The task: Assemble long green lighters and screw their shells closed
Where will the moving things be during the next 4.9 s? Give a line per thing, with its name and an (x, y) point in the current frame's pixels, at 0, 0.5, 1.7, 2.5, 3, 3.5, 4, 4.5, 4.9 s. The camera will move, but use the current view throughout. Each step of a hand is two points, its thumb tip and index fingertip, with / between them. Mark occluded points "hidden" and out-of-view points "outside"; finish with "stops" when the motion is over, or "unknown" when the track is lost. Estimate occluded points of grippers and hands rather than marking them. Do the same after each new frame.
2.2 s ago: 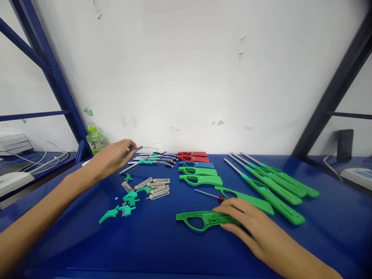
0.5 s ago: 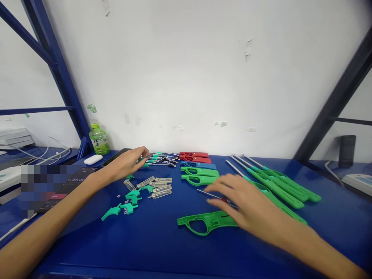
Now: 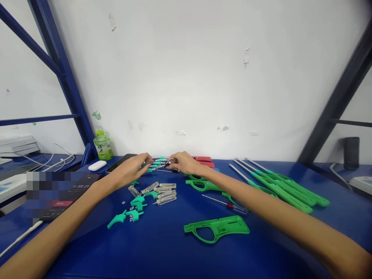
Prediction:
green lighter shell half: (217, 228) (217, 228) (218, 237) (219, 247) stops
metal nozzle tube with teal collar and wires: (145, 164) (146, 170) (172, 228) (166, 242) (166, 244) (165, 245) (165, 245) stops
left hand: (152, 170)/(152, 162) (157, 174)/(158, 165) (182, 228)/(188, 219) (165, 250)/(186, 235) (153, 254)/(185, 236) (154, 251)/(186, 237) unknown
right hand: (166, 169)/(166, 162) (175, 168)/(173, 161) (239, 246)/(225, 231) (238, 253)/(227, 237) (237, 253)/(227, 238) (237, 252)/(226, 236) (237, 253)/(227, 239) (216, 228)/(206, 228) (214, 224)/(213, 231)

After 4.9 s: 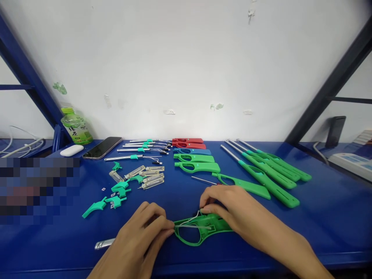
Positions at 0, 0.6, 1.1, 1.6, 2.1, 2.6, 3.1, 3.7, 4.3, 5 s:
left hand: (165, 223)/(175, 232) (165, 225)/(176, 232) (162, 225)/(175, 230) (164, 232)/(186, 220) (175, 225)/(187, 223) (174, 228)/(186, 221) (178, 221)/(187, 222) (179, 221)/(188, 223) (170, 222)/(188, 225) (181, 218)/(189, 224)
right hand: (202, 205)/(201, 212) (205, 210)/(198, 208) (208, 216)/(202, 216) (207, 222)/(199, 220) (210, 218)/(199, 217) (210, 222)/(203, 224) (211, 221)/(203, 223) (211, 227)/(205, 234) (214, 223)/(205, 230) (211, 226)/(204, 229)

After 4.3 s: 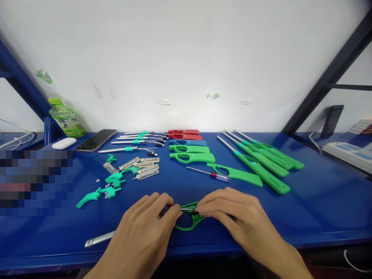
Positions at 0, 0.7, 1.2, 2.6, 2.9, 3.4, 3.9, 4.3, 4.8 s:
teal plastic trigger: (109, 191) (109, 191) (109, 191) (109, 191) (106, 191) (102, 192) (140, 211) (184, 221) (189, 214)
left hand: (163, 210)/(180, 212) (174, 206)/(182, 211) (173, 208)/(182, 210) (177, 210)/(183, 211) (144, 184)/(149, 178) (115, 191)/(112, 187) (143, 226)/(141, 208) (164, 225)/(182, 219) (178, 212)/(187, 215)

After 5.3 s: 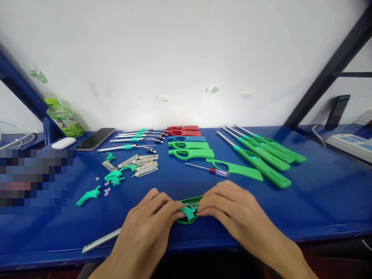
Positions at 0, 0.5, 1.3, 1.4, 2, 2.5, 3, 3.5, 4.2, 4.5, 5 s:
metal nozzle tube with teal collar and wires: (145, 220) (145, 220) (149, 214) (149, 214) (149, 215) (149, 215) (150, 215) (151, 214) (153, 214) (154, 213) (149, 210)
teal plastic trigger: (188, 212) (190, 212) (188, 206) (188, 206) (189, 207) (190, 206) stops
left hand: (178, 204)/(186, 210) (174, 204)/(186, 209) (167, 200)/(187, 199) (166, 201)/(186, 199) (168, 203)/(187, 202) (160, 204)/(189, 200) (166, 203)/(189, 199) (167, 205)/(190, 200) (170, 204)/(192, 201) (165, 215)/(172, 197) (152, 215)/(172, 204)
right hand: (203, 206)/(200, 214) (206, 207)/(200, 215) (203, 206)/(199, 210) (204, 206)/(199, 210) (203, 209)/(197, 211) (209, 206)/(198, 210) (212, 203)/(199, 208) (216, 201)/(200, 207) (212, 207)/(201, 208) stops

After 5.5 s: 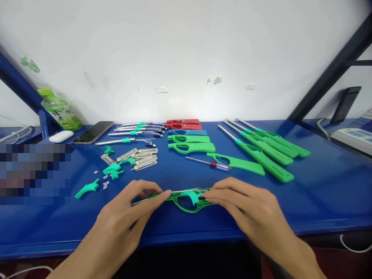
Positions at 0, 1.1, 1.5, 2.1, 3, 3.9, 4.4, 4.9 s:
metal nozzle tube with teal collar and wires: (148, 199) (149, 201) (150, 201) (152, 200) (154, 198) (153, 195) (154, 193) (150, 193)
left hand: (154, 204)/(173, 193) (160, 205)/(173, 196) (178, 196)/(184, 200) (181, 194)/(188, 197) (182, 190)/(191, 193) (181, 200)/(192, 195) (183, 204)/(193, 193) (161, 195)/(171, 189)
right hand: (217, 195)/(204, 198) (216, 197)/(202, 199) (216, 197)/(201, 197) (215, 196)/(204, 198) (220, 200)/(204, 198) (209, 212)/(200, 202) (212, 208)/(200, 194) (211, 206)/(199, 196)

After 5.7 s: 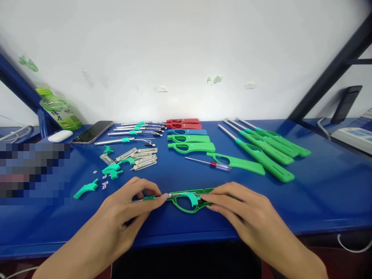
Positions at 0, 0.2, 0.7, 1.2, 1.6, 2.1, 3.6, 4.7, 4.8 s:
left hand: (153, 202)/(173, 200) (154, 203)/(173, 201) (170, 195)/(178, 197) (162, 200)/(183, 197) (161, 201)/(182, 197) (161, 201)/(182, 197) (159, 203)/(188, 197) (158, 206)/(192, 195) (160, 205)/(192, 195)
right hand: (215, 203)/(199, 199) (217, 203)/(199, 200) (213, 204)/(201, 196) (206, 190)/(202, 194) (207, 189)/(203, 200) (206, 184)/(205, 194) (197, 179)/(188, 184) (207, 182)/(204, 189) (208, 184)/(204, 191)

